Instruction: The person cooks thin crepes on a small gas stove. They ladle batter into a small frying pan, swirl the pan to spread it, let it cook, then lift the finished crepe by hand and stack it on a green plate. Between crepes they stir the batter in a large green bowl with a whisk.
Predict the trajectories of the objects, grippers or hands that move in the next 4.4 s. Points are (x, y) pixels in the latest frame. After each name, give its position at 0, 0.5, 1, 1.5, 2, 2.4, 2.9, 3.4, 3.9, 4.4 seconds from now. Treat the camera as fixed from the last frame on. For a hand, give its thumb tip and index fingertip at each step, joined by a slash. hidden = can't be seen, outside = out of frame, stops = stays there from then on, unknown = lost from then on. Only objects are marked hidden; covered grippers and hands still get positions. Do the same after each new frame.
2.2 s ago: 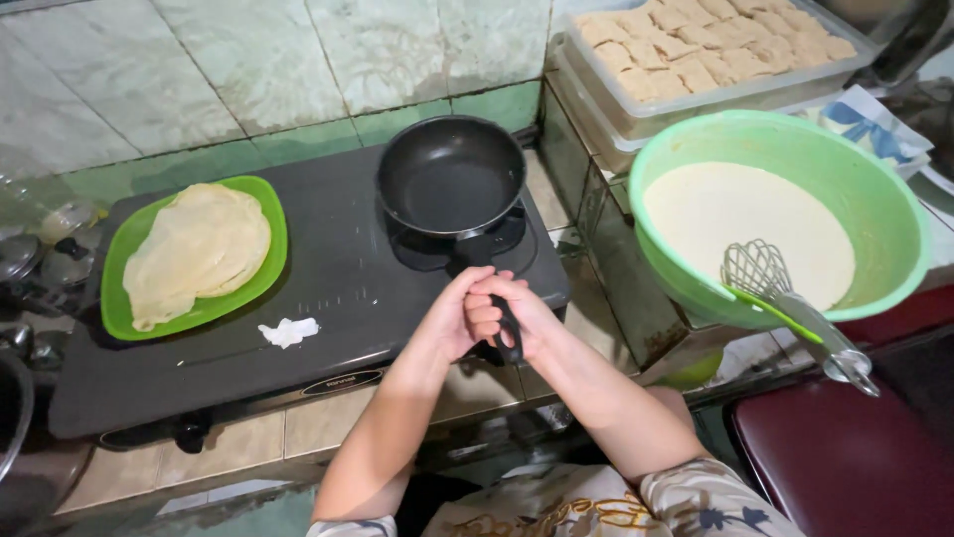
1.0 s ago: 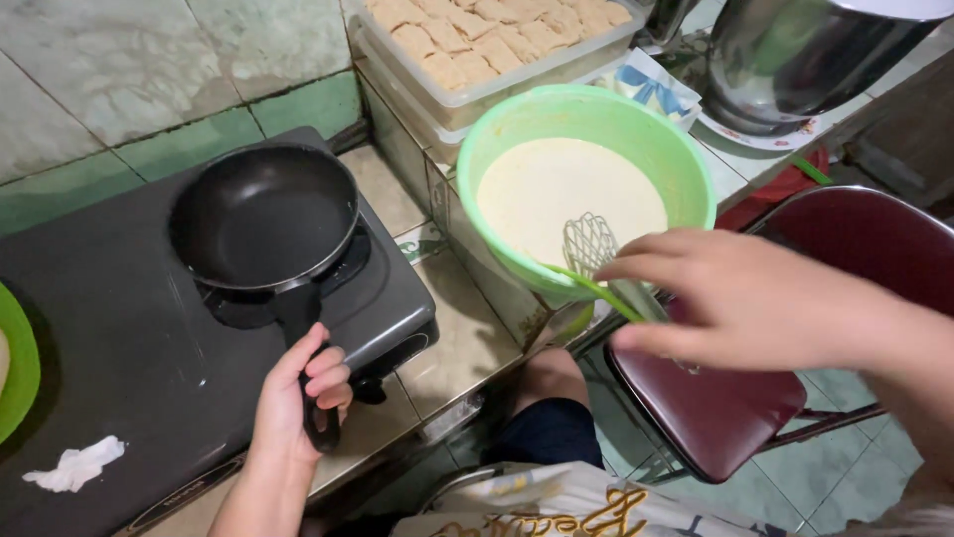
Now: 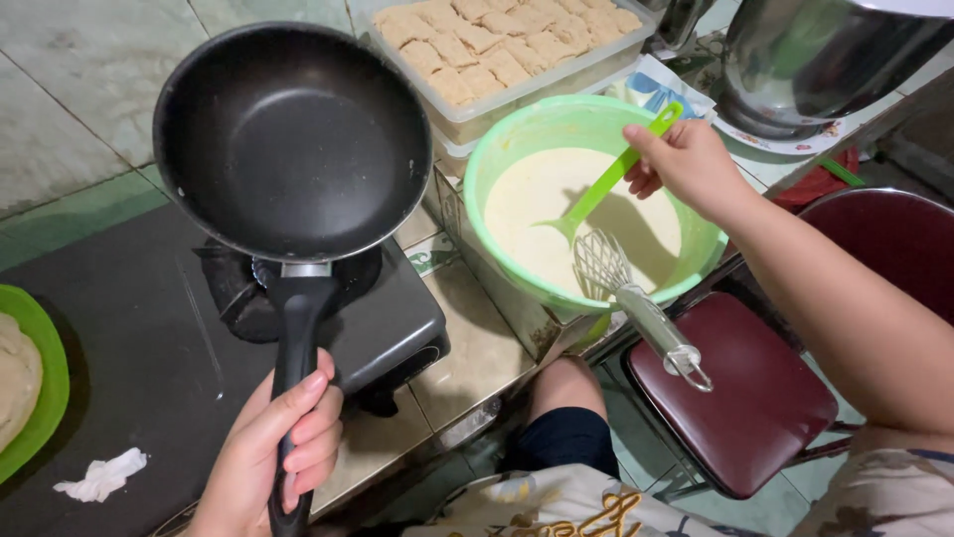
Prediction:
small black frying pan: (294, 157) (353, 101) (455, 92) (504, 104) (492, 101) (519, 112) (553, 141) (535, 105) (476, 72) (421, 92)
green plastic ladle: (602, 186) (626, 165) (728, 123) (745, 137) (765, 132) (765, 22) (647, 53) (592, 2) (568, 16) (551, 12)
left hand: (314, 374)/(330, 374) (352, 321)/(357, 334) (430, 282)/(425, 288) (464, 276)/(456, 286) (458, 263)/(451, 277) (481, 254)/(474, 269) (512, 220)/(508, 243) (476, 219)/(486, 230) (439, 257)/(448, 258) (405, 259)/(392, 266)
right hand: (628, 140)/(628, 166) (694, 115)/(669, 138) (833, 72)/(797, 90) (842, 89)/(805, 108) (880, 84)/(838, 103) outside outside/(674, 11) (600, 25)/outside (604, 47)/(610, 11) (589, 11)/outside

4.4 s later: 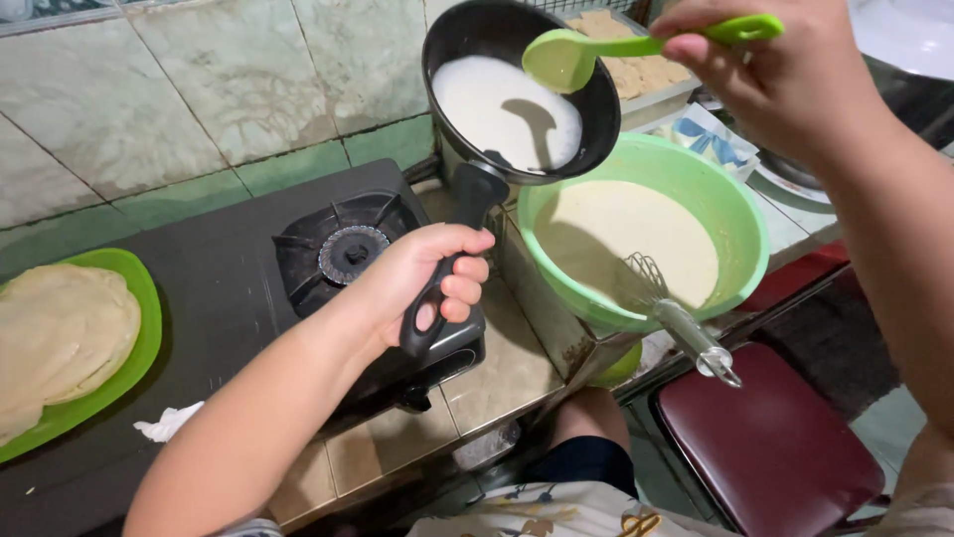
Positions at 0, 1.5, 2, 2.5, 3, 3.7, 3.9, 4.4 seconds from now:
small black frying pan: (519, 101) (360, 205) (363, 245) (376, 211) (374, 223) (404, 209) (402, 226) (400, 192)
green plastic ladle: (634, 46) (498, 109) (444, 131) (449, 117) (455, 134) (503, 126) (502, 137) (462, 124)
left hand: (483, 239)/(471, 245) (319, 282)/(337, 296) (331, 333)/(345, 340) (372, 384)/(386, 377) (354, 379)/(366, 375) (366, 400)/(379, 391) (356, 385)/(370, 383) (368, 406)/(381, 397)
right hand: (670, 45)/(669, 36) (552, 38)/(538, 62) (473, 67)/(473, 95) (484, 59)/(480, 80) (491, 79)/(483, 99) (558, 74)/(541, 96) (548, 85)/(534, 104) (493, 86)/(486, 98)

